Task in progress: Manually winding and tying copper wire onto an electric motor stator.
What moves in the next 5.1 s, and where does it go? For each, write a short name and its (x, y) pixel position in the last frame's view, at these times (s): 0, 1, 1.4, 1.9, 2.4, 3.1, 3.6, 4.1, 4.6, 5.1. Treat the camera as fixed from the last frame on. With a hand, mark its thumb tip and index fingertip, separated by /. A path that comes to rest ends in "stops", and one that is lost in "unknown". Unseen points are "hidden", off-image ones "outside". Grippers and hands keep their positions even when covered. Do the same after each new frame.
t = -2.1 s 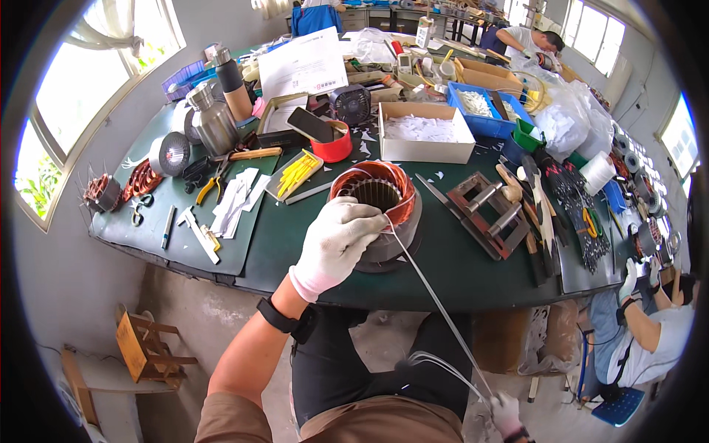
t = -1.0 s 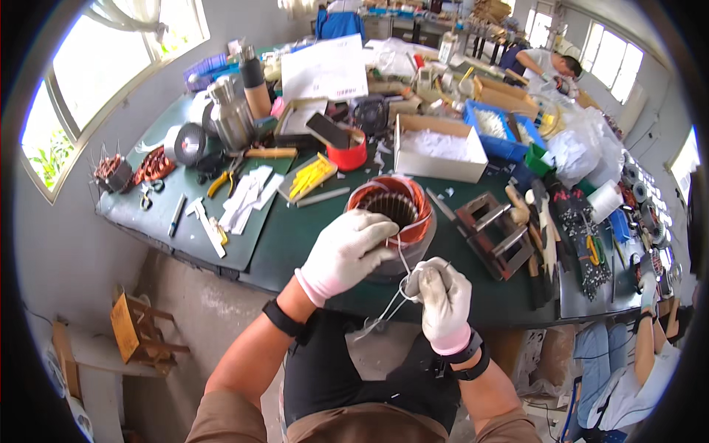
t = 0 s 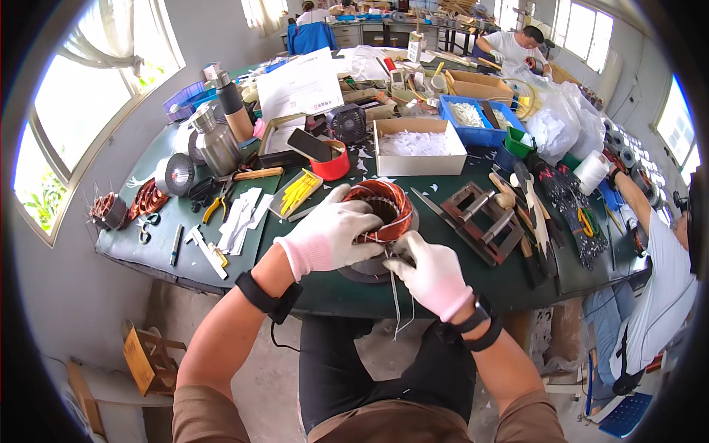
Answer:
white lacing cord: (397, 301) (422, 253) (434, 278) (397, 282) (399, 303) (392, 304) (396, 292) (395, 297) (394, 276) (415, 281)
metal lacing needle: (388, 254) hidden hidden hidden hidden (410, 320) (425, 267) (397, 256) (397, 263) hidden
left hand: (367, 255)/(385, 225) (377, 247)/(380, 229) (378, 248)/(382, 236) (368, 249)/(373, 238) (369, 255)/(380, 245) (389, 263)/(391, 230) (378, 257)/(378, 234) (376, 255)/(387, 210) (382, 256)/(390, 222) (378, 255)/(382, 225)
right hand: (390, 266)/(397, 252) (516, 283)/(492, 276) (525, 418)/(528, 416) (426, 354)/(423, 344) (417, 296)/(407, 287) (410, 278)/(404, 290) (435, 279)/(433, 258) (398, 261)/(409, 237) (412, 291)/(410, 285) (482, 364)/(468, 365)

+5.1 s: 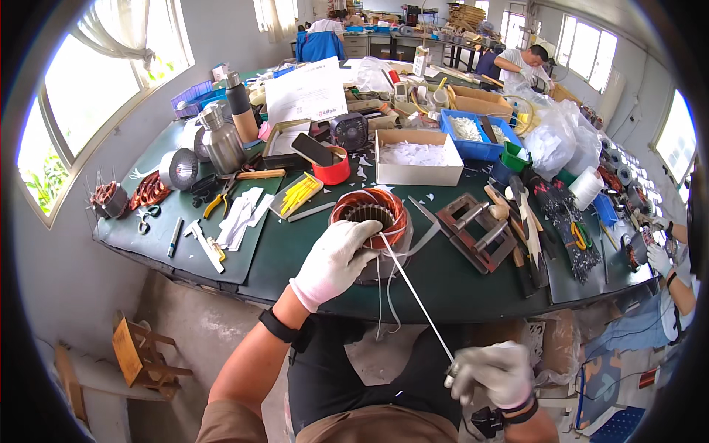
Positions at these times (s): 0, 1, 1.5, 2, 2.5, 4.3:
white lacing cord: (408, 282) (412, 311) (388, 307) (388, 287) (412, 282) (424, 288)
metal lacing needle: hidden hidden (380, 249) (413, 263) (433, 271) hidden
right hand: (471, 368)/(457, 368) (443, 388)/(441, 382) (375, 238)/(361, 234) (404, 276)/(396, 292) (445, 283)/(444, 255) (476, 402)/(479, 400)

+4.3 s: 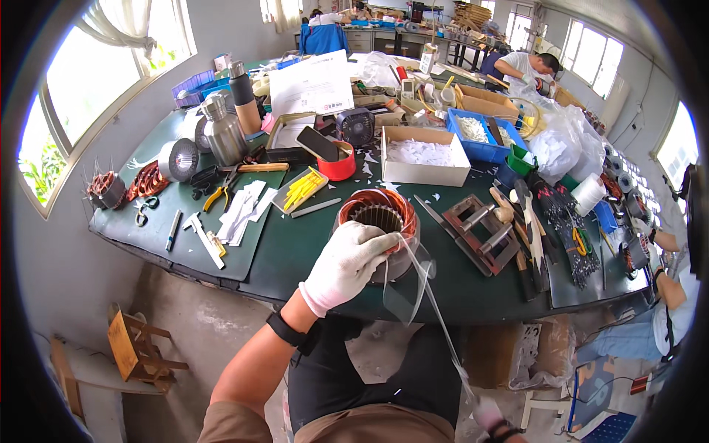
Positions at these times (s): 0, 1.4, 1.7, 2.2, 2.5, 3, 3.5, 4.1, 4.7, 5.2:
white lacing cord: (428, 288) (397, 300) (396, 305) (411, 319) (383, 301) (390, 289) (400, 285) (421, 285) (417, 312) (366, 296)
metal lacing needle: hidden hidden (464, 280) (424, 273) (402, 268) (404, 267) (406, 266) hidden hidden (402, 272)
left hand: (383, 256)/(395, 239) (379, 261)/(384, 246) (392, 267)/(393, 242) (378, 261)/(381, 240) (377, 261)/(380, 238) (376, 252)/(388, 192) (384, 258)/(398, 243) (382, 257)/(396, 242) (379, 257)/(395, 246) (376, 262)/(386, 246)
right hand: (473, 402)/(476, 400) (388, 237)/(379, 251) (434, 291)/(423, 307) (465, 320)/(450, 307) (408, 285)/(407, 275) (394, 259)/(412, 217) (420, 284)/(413, 281) (510, 381)/(490, 372) (489, 351)/(488, 344) (390, 247)/(381, 249)

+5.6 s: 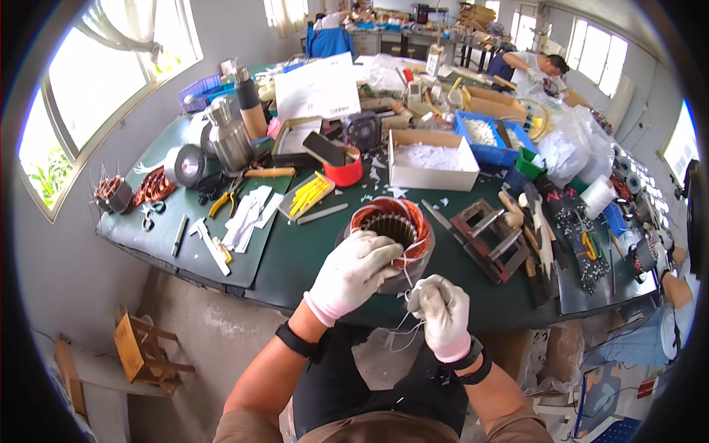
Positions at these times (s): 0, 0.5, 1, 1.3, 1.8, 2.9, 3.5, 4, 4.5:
white lacing cord: (405, 310) (425, 308) (387, 306) (392, 316) (416, 282) (436, 307) (405, 286) (384, 329) (389, 332)
metal lacing needle: (426, 283) (441, 282) (394, 271) (400, 272) (411, 272) hidden hidden hidden (397, 330)
left hand: (394, 275)/(400, 250) (380, 269)/(383, 250) (379, 275)/(394, 244) (381, 266)/(407, 213) (387, 268)/(395, 245) (384, 272)/(398, 262) (382, 274)/(396, 265) (389, 276)/(395, 263) (413, 265)/(401, 255)
right hand: (421, 288)/(412, 304) (457, 294)/(453, 273) (397, 288)/(399, 272) (402, 282)/(402, 231) (422, 294)/(428, 268) (482, 400)/(485, 397) (401, 320)/(390, 320) (421, 298)/(409, 309) (404, 306)/(396, 314)

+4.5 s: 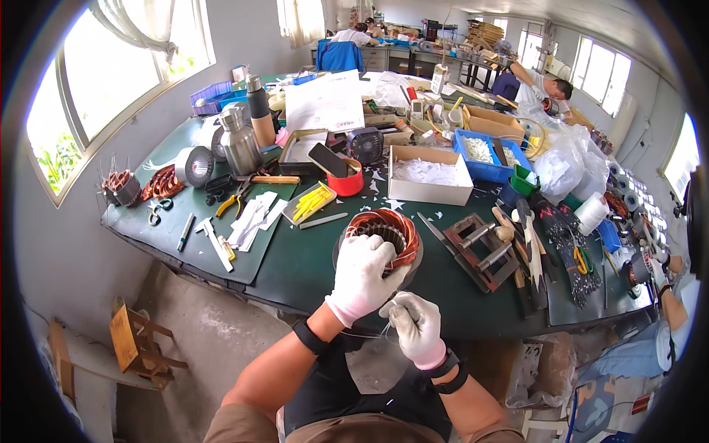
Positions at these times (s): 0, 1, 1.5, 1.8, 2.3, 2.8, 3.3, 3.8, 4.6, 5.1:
white lacing cord: (379, 330) (393, 312) (388, 302) (386, 300) (389, 295) (413, 288) (421, 333) (395, 289) (394, 289) (391, 295)
metal lacing needle: (387, 328) (386, 282) (391, 286) (393, 289) (398, 294) hidden hidden hidden hidden hidden
left hand: (404, 270)/(393, 260) (376, 269)/(385, 247) (377, 276)/(383, 261) (373, 267)/(381, 230) (376, 275)/(392, 239) (378, 274)/(390, 252) (380, 275)/(390, 253) (373, 275)/(382, 261) (388, 280)/(387, 259) (389, 271)/(379, 261)
right hand: (393, 306)/(386, 314) (387, 292)/(394, 276) (377, 201)/(384, 184) (417, 226)/(422, 210) (408, 304)/(405, 300) (470, 308)/(460, 291) (486, 432)/(488, 434) (390, 293)/(378, 294) (375, 312)/(380, 316) (363, 322)/(367, 322)

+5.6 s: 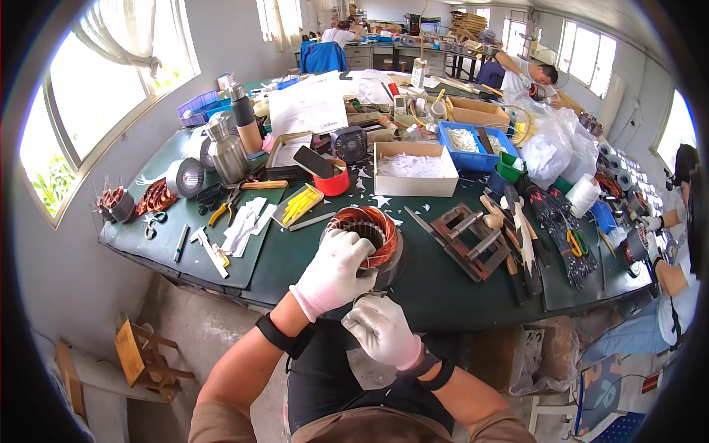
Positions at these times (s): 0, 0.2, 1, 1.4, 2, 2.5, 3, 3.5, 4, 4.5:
white lacing cord: (374, 292) (372, 293) (366, 318) (373, 306) (372, 298) (373, 285) (378, 285) (375, 282) (419, 294) (411, 328)
metal lacing needle: hidden hidden (407, 276) (373, 274) (389, 259) (387, 271) (389, 292) (383, 281) hidden hidden
left hand: (371, 271)/(369, 258) (372, 270)/(370, 257) (360, 272)/(367, 251) (360, 271)/(368, 242) (362, 271)/(371, 228) (364, 272)/(374, 255) stops
right hand: (346, 324)/(350, 323) (344, 326)/(348, 325) (411, 292)/(408, 274) (375, 287)/(376, 274) (401, 274)/(398, 272) (399, 296)/(396, 281) (392, 298)/(397, 298) (374, 303)/(392, 289) (516, 352)/(497, 339) (478, 370)/(477, 365)

